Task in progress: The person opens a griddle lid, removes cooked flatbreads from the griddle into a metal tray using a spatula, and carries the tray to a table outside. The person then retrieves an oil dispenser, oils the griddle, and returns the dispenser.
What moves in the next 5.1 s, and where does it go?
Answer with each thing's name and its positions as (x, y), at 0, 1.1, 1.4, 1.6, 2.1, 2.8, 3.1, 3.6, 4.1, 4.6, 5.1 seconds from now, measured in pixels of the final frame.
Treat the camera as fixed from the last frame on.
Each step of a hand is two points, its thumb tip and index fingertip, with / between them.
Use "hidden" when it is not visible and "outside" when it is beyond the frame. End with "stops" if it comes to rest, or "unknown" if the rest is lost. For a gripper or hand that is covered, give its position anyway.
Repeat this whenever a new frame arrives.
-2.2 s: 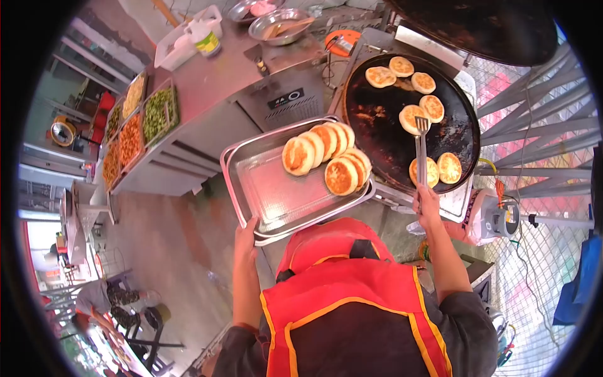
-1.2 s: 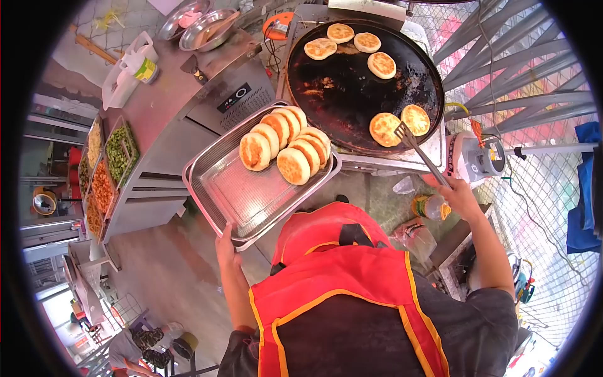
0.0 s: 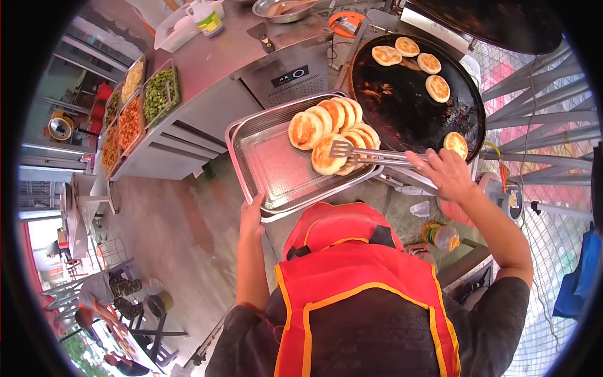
metal spatula tongs: (377, 156) (455, 150) (453, 162) (435, 141) (356, 150) (443, 111) (436, 109) (317, 150) (403, 77) (443, 98) (442, 84)
round golden flatbread: (331, 154) (330, 157) (329, 158) (329, 159) (328, 168) (330, 163) (331, 165) (327, 168) (331, 163) (329, 160) (332, 165)
round golden flatbread: (455, 145) (433, 111) (430, 112) (431, 109) (317, 116) (293, 130) (292, 132) (295, 128) (297, 129) (295, 128) (299, 132)
round golden flatbread: (437, 89) (437, 89) (437, 89) (437, 89) (437, 89) (441, 84) (424, 78) (280, 133) (279, 139) (278, 137) (282, 141)
round golden flatbread: (386, 56) (386, 56) (386, 56) (386, 56) (386, 56) (386, 56) (386, 56) (386, 56) (388, 49) (425, 71) (433, 72)
right hand: (436, 172)/(413, 152) (470, 188)/(477, 169) (467, 188)/(462, 195) (438, 159)/(432, 165) (379, 180)/(381, 182) (443, 121)/(436, 128) (442, 135)/(438, 142) (349, 171)/(355, 166) (407, 91)/(404, 99) (455, 127)/(464, 113) (445, 93)/(440, 100)

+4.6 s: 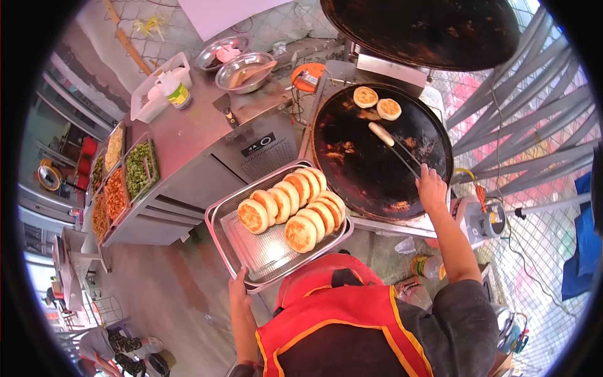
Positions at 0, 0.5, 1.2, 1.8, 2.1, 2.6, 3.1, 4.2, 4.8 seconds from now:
metal tray: (277, 225) (281, 228) (279, 221) (280, 221) (279, 219) (279, 221) (279, 224) (281, 228) (280, 241)
metal spatula tongs: (403, 155) (403, 136) (430, 167) (378, 107) (392, 129) (428, 164) (392, 172) (375, 107) (379, 193)
round golden flatbread: (300, 234) (302, 238) (299, 231) (301, 233) (298, 232) (300, 230) (299, 232) (303, 236) (303, 247)
round golden flatbread: (266, 207) (269, 211) (266, 204) (266, 204) (265, 205) (266, 204) (266, 207) (268, 210) (267, 224)
round golden flatbread: (252, 216) (256, 220) (254, 213) (253, 214) (253, 213) (253, 212) (254, 215) (255, 220) (256, 233)
round golden flatbread: (381, 134) (385, 151) stops
round golden flatbread: (388, 109) (392, 111) (406, 144) (416, 157) stops
round golden flatbread: (366, 97) (366, 97) (366, 97) (370, 88) (378, 107) (377, 116) (377, 116) (371, 109) (386, 134)
left hand: (244, 269)/(244, 266) (246, 271)/(247, 269) (244, 264)/(246, 261) (243, 267)/(244, 264) (244, 265)/(247, 263) (243, 263)/(247, 262) (244, 268)/(246, 265) (248, 271)/(250, 268) (250, 279)/(254, 277)
right hand: (418, 180)/(425, 165) (407, 144)/(402, 153) (441, 190)/(450, 178) (375, 119)/(375, 127) (402, 155)/(411, 144) (436, 188)/(445, 179) (398, 190)/(394, 195) (388, 125)/(395, 114) (390, 236)/(395, 232)

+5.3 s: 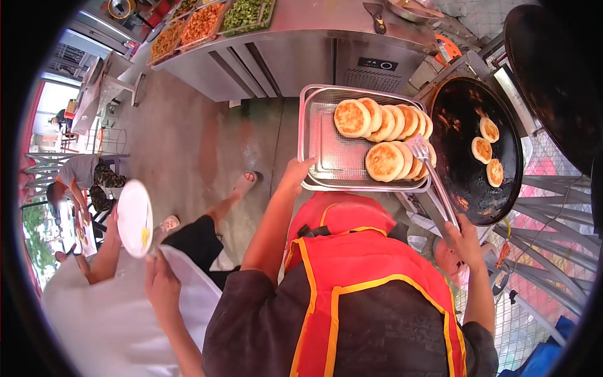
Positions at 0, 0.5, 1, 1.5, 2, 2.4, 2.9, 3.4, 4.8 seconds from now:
metal tray: (366, 139) (365, 140) (364, 139) (361, 137) (364, 148) (360, 147) (357, 137) (371, 124) (378, 121)
metal spatula tongs: (435, 185) (431, 188) (398, 136) (372, 132) (346, 84) (295, 83) outside (485, 175) (502, 197)
round golden flatbread: (383, 162) (384, 162) (382, 161) (381, 161) (385, 169) (382, 170) (381, 156) (385, 144) (389, 140)
round golden flatbread: (371, 116) (370, 117) (370, 120) (364, 114) (363, 122) (359, 125) (360, 112) (368, 100) (374, 96)
round golden flatbread: (351, 118) (351, 119) (350, 118) (342, 124) (273, 53) (233, 75) (231, 64) (231, 64) hidden
left hand: (315, 159)/(316, 157) (315, 161)/(313, 160) (312, 161)/(311, 160) (314, 160)/(313, 160) (316, 168)/(313, 169) (313, 168)/(310, 170) (309, 157)/(309, 160) (318, 144)/(318, 145) (326, 138)/(327, 141)
right hand: (449, 224)/(454, 221) (452, 227)/(457, 219) (421, 176)/(426, 168) (402, 155)/(407, 157) (391, 135)/(387, 140) (343, 126)/(347, 119) (394, 92)/(409, 65) (479, 199)/(471, 204) (493, 211)/(485, 216)

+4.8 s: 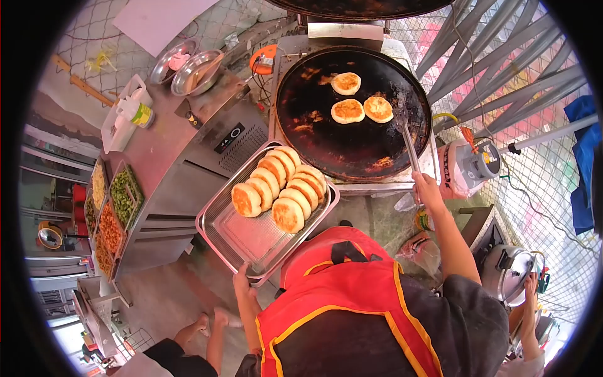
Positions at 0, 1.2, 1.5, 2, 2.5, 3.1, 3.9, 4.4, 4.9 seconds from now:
metal tray: (267, 212) (266, 230) (270, 235) (266, 212) (328, 182) hidden hidden hidden (346, 206)
metal spatula tongs: (411, 151) (412, 128) (413, 143) (390, 151) (382, 138) (427, 168) (425, 169) (422, 164) (387, 156)
round golden flatbread: (287, 215) (293, 232) (295, 235) (288, 214) (324, 203) hidden hidden hidden (342, 232)
round golden flatbread: (246, 200) (249, 218) (250, 222) (247, 201) (300, 185) hidden hidden hidden hidden
round golden flatbread: (378, 109) (396, 97) (390, 115) (386, 109) stops
left hand: (247, 263)/(251, 262) (253, 280)/(257, 280) (254, 284)/(259, 283) (248, 264)/(253, 263) (338, 205)/(337, 188) (475, 243)/(485, 229) (472, 233)/(479, 218) (470, 228)/(475, 213) (375, 224)/(376, 204)
right hand: (415, 172)/(413, 182) (417, 160)/(419, 152) (444, 170)/(443, 150) (402, 179)/(403, 185) (386, 172)/(386, 175) (413, 202)/(410, 201) (414, 203)/(407, 207) (412, 199)/(405, 206) (391, 202)/(389, 200)

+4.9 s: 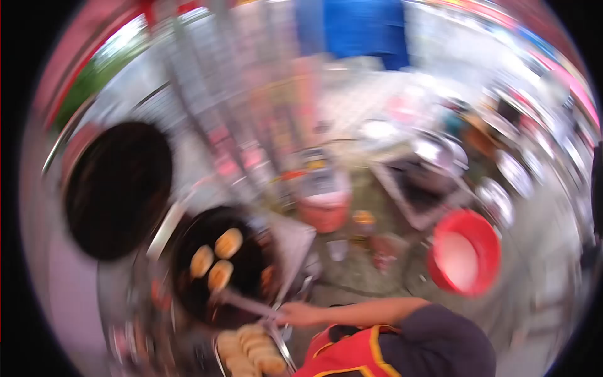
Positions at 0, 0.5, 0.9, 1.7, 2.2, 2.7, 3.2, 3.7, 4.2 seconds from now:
metal tray: (254, 353) outside outside outside outside outside outside outside outside
metal spatula tongs: (247, 304) (279, 311) (274, 298) (262, 304) (257, 311) (241, 302) outside (232, 313) (219, 294)
round golden flatbread: (270, 365) outside (309, 376) (277, 372) (280, 372) (285, 372) outside (282, 370) (285, 370)
round golden flatbread: (220, 275) (220, 275) (220, 275) (220, 275) (220, 275) (214, 306) outside outside outside
left hand: (280, 343)/(271, 333) outside outside outside outside outside outside outside outside
right hand: (278, 321)/(284, 316) (310, 314)/(313, 317) (299, 307)/(302, 311) (279, 305)/(285, 308) (271, 310)/(277, 315) (254, 306)/(258, 308) (295, 369)/(297, 367) (254, 313)/(260, 314) (230, 298)/(235, 300)

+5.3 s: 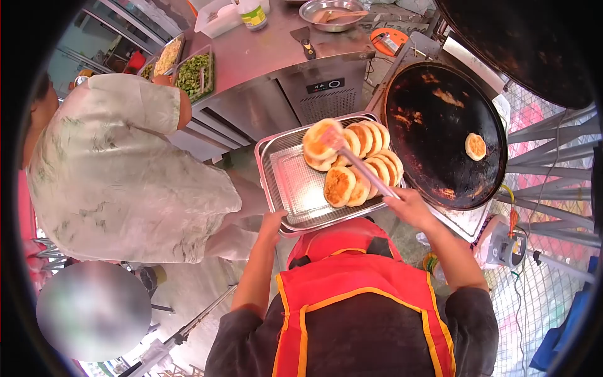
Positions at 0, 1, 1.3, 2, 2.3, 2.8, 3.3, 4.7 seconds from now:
metal tray: (328, 173) (334, 165) (331, 170) (329, 162) (332, 157) (414, 240) outside outside
metal spatula tongs: (361, 167) (478, 161) (419, 188) (417, 180) (427, 166) (443, 300) outside outside
round golden flatbread: (357, 187) (354, 179) (359, 182) (340, 176) hidden hidden hidden hidden
round golden flatbread: (319, 157) (325, 145) (327, 147) (325, 141) hidden hidden hidden hidden
round golden flatbread: (339, 187) (343, 177) (343, 181) (325, 176) (332, 174) (393, 250) outside outside
round golden flatbread: (476, 146) (475, 130) (398, 137) hidden hidden hidden hidden hidden
round golden flatbread: (323, 139) (305, 144) (308, 146) (309, 140) (307, 134) (406, 166) (415, 376) outside
left hand: (285, 212)/(288, 211) (288, 204)/(291, 201) (286, 208)/(290, 207) (285, 201)/(288, 195) (284, 201)/(283, 198) (331, 219)/(334, 210) outside/(387, 373) outside
right hand: (388, 199)/(386, 198) (470, 184)/(466, 187) (426, 225)/(422, 228) (387, 216)/(394, 215) (388, 189)/(399, 194) (405, 297)/(407, 300) outside outside

